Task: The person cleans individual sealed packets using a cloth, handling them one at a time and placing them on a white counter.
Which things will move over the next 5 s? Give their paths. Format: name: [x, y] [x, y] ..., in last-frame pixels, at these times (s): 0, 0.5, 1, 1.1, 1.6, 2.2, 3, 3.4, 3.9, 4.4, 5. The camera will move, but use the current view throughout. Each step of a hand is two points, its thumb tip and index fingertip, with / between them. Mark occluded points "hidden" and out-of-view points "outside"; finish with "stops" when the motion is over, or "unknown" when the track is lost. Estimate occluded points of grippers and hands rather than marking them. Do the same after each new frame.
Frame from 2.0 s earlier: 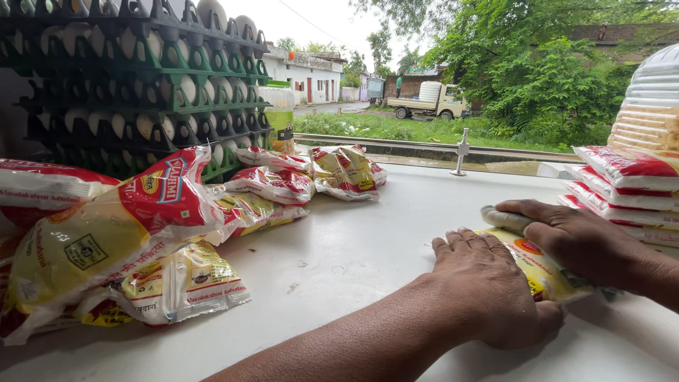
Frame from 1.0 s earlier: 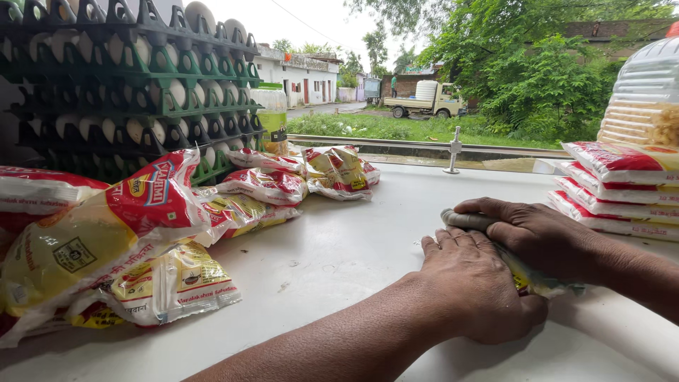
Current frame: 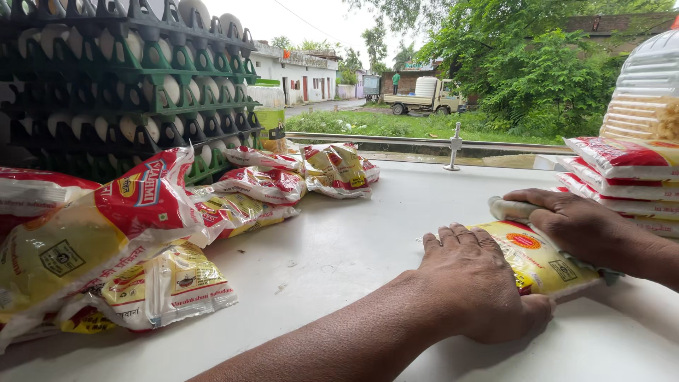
red and yellow sealed packet: [522, 260] [516, 274] [526, 261] [527, 260] [531, 261] [532, 274] [567, 275] [546, 276] [551, 277] [537, 277] [550, 274]
grey-green cloth: [516, 212] [474, 221] [529, 214] [530, 213] [584, 234] [537, 241] [601, 220] [552, 247] [536, 239] [531, 245] [568, 227]
left hand: [547, 311]/[477, 231] [540, 310]/[477, 239] [542, 313]/[473, 233] [543, 309]/[471, 231] [549, 309]/[479, 234] [522, 291]/[492, 288] [536, 277]/[526, 224] [540, 287]/[511, 250] [549, 283]/[492, 290] [495, 257]/[473, 240] [562, 298]/[494, 286]
right hand: [527, 218]/[509, 204] [494, 236]/[460, 212] [539, 219]/[515, 209] [546, 220]/[523, 210] [604, 260]/[583, 216] [568, 282]/[530, 230] [651, 218]/[618, 180] [556, 271]/[536, 234] [555, 262]/[528, 232] [561, 270]/[518, 233] [575, 234]/[554, 204]

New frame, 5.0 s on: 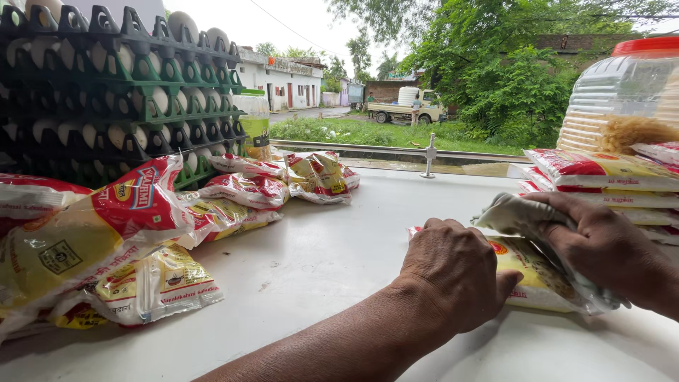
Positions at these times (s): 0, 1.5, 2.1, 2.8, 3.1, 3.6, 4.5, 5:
red and yellow sealed packet: [511, 265] [506, 274] [502, 279] [497, 271] [496, 273] [495, 283] [494, 275] [495, 265]
grey-green cloth: [530, 225] [487, 235] [476, 229] [472, 226] [472, 227] [467, 226] [471, 230] [478, 224]
left hand: [521, 286]/[466, 278] [484, 259]/[457, 227] [488, 247]/[447, 222] [481, 245]/[448, 224] [482, 248]/[446, 222] [479, 245]/[445, 218] [478, 247]/[447, 231] [475, 254]/[450, 235]
right hand: [535, 231]/[519, 205] [505, 249]/[485, 222] [489, 243]/[477, 221] [479, 235]/[469, 215] [486, 240]/[469, 213] [480, 241]/[468, 216] [478, 239]/[467, 217] [494, 232]/[487, 219]

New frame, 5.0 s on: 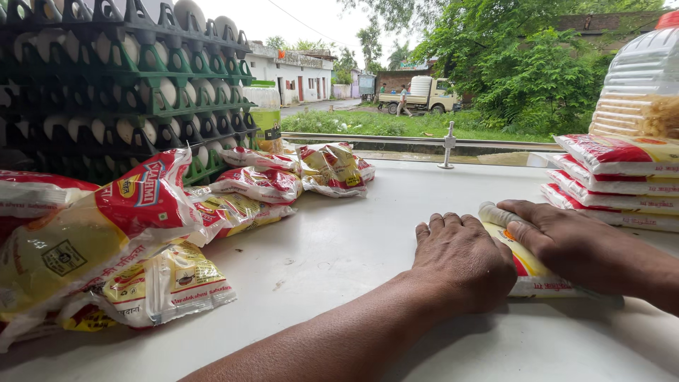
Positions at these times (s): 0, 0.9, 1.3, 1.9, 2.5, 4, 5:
grey-green cloth: [499, 218] [520, 229] [504, 214] [506, 221] [522, 234] [520, 236] [487, 218]
right hand: [517, 227]/[507, 212] [532, 249]/[519, 214] [503, 212]/[492, 213] [515, 226]/[505, 213] [538, 255]/[519, 219] [533, 263]/[524, 222] [497, 229]/[485, 210]

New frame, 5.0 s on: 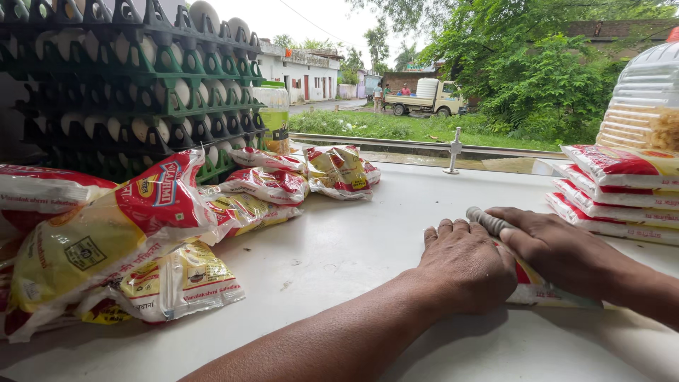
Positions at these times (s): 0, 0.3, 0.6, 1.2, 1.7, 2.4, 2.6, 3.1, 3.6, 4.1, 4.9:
red and yellow sealed packet: [522, 272] [520, 283] [520, 277] [517, 289] [521, 272] [520, 276] [521, 262] [514, 274] [503, 274] [503, 262] [512, 258]
grey-green cloth: [492, 224] [498, 228] [501, 232] [509, 239] [486, 220] [505, 235] [526, 225] [502, 233] [502, 236] [511, 228] [513, 220]
left hand: [501, 252]/[471, 225] [504, 250]/[475, 234] [502, 255]/[473, 237] [506, 255]/[473, 232] [504, 243]/[469, 219] [504, 254]/[471, 233] [503, 251]/[466, 230] [497, 253]/[467, 228] [489, 249]/[470, 238] [488, 244]/[467, 240] [515, 260]/[470, 240]
right hand: [502, 235]/[491, 217] [519, 251]/[505, 215] [515, 251]/[500, 214] [526, 278]/[515, 228] [492, 228]/[485, 211] [525, 261]/[508, 219] [540, 236]/[524, 212] [524, 261]/[503, 223] [504, 256]/[494, 212] [526, 240]/[509, 210] [519, 230]/[500, 208]

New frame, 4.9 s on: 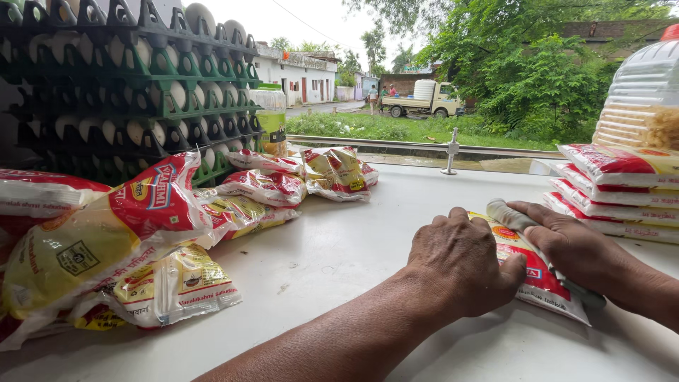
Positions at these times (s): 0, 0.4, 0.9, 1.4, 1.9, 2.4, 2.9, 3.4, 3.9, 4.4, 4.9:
red and yellow sealed packet: [515, 260] [530, 279] [527, 277] [527, 270] [523, 268] [530, 277] [525, 267] [521, 264] [527, 277] [520, 260] [517, 262]
grey-green cloth: [513, 220] [525, 251] [515, 237] [490, 216] [495, 219] [520, 239] [490, 214] [491, 213] [513, 237] [485, 210] [487, 216]
left hand: [518, 262]/[471, 241] [510, 270]/[488, 278] [518, 262]/[483, 221] [523, 262]/[486, 219] [518, 263]/[484, 220] [522, 263]/[485, 221] [516, 260]/[481, 220] [515, 262]/[481, 221] [514, 261]/[482, 222] [511, 257]/[474, 216] [509, 257]/[476, 217]
right hand: [521, 230]/[500, 208] [527, 250]/[495, 232] [530, 248]/[511, 221] [490, 217]/[479, 207] [510, 231]/[497, 211] [537, 271]/[524, 224] [497, 222]/[487, 204] [495, 220]/[481, 208] [528, 267]/[518, 222] [491, 219]/[479, 204] [493, 229]/[481, 204]

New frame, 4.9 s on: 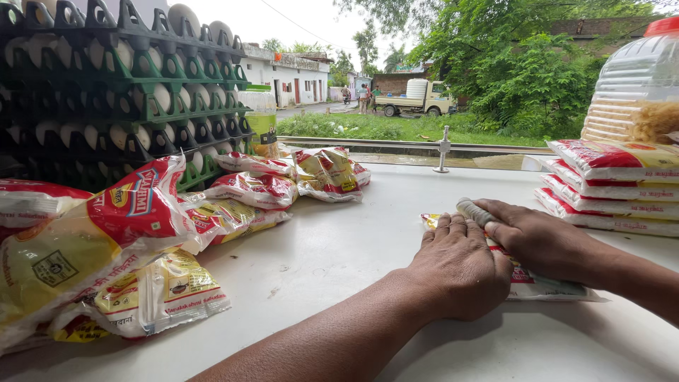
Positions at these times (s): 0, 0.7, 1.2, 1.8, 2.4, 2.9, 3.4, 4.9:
red and yellow sealed packet: [507, 260] [517, 268] [528, 268] [514, 268] [537, 281] [536, 280] [531, 290] [501, 300]
grey-green cloth: [477, 214] [511, 220] [556, 205] [499, 233] [555, 249] [525, 241] [524, 242] [516, 265]
left hand: [499, 255]/[467, 215] [488, 253]/[490, 227] [516, 239]/[477, 236] [543, 288]/[472, 235] [508, 278]/[489, 241] [519, 271]/[497, 251] [502, 252]/[496, 232] [468, 248]/[463, 223]
right hand: [484, 227]/[471, 203] [522, 224]/[520, 221] [565, 174]/[552, 165] [473, 216]/[462, 217] [573, 270]/[560, 242] [541, 260]/[526, 231] [543, 255]/[530, 236] [512, 272]/[500, 233]

